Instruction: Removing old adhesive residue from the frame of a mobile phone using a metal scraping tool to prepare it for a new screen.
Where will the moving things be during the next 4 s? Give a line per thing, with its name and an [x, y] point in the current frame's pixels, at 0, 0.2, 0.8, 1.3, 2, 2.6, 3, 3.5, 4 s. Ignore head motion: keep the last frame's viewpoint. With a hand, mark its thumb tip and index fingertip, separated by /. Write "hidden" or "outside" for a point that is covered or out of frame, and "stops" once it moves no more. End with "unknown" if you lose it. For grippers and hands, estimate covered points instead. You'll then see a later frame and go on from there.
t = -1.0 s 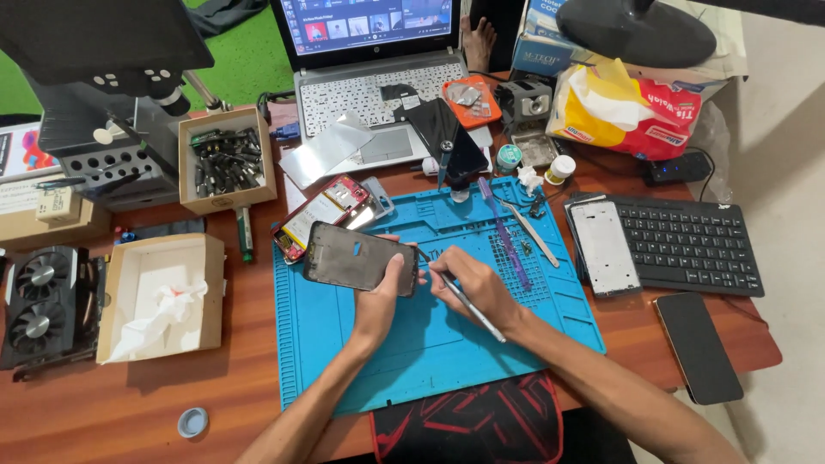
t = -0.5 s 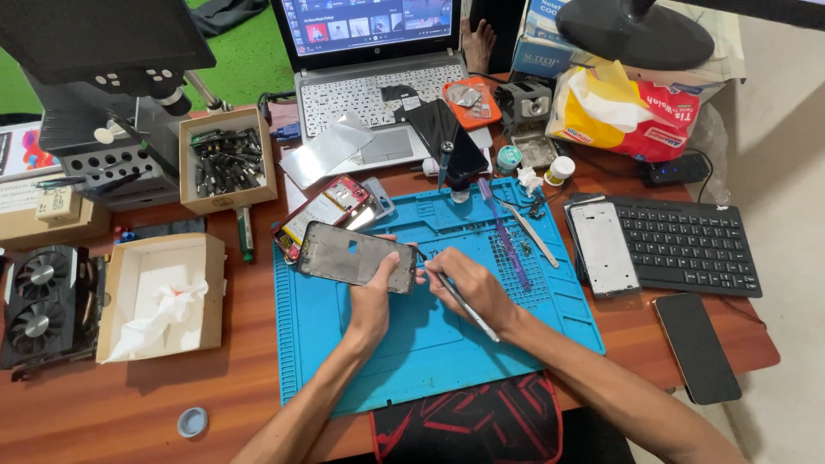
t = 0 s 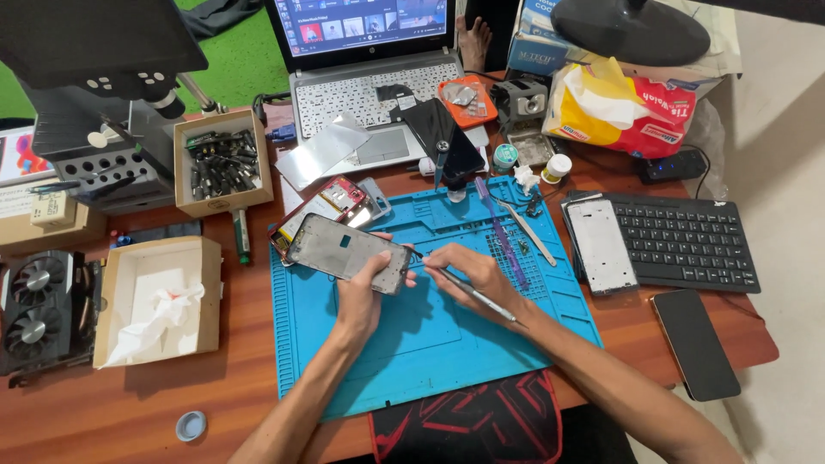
gray phone frame: [351, 254] [351, 252] [347, 253] [353, 256] [357, 253] [381, 260] [379, 261] [380, 262] [377, 255]
left hand: [389, 254]/[392, 235] [389, 256]/[393, 238] [387, 251]/[389, 231] [391, 253]/[394, 231] [396, 256]/[398, 234] [426, 269]/[428, 248] [432, 262]/[426, 245] [427, 263]/[421, 242] [422, 263]/[420, 233]
right hand: [428, 268]/[424, 267] [428, 266]/[426, 264] [432, 267]/[434, 264] [431, 268]/[433, 267] [440, 256]/[436, 254] [430, 260]/[431, 260] [434, 261]/[436, 261] [430, 258]/[437, 262] [438, 245]/[443, 262]

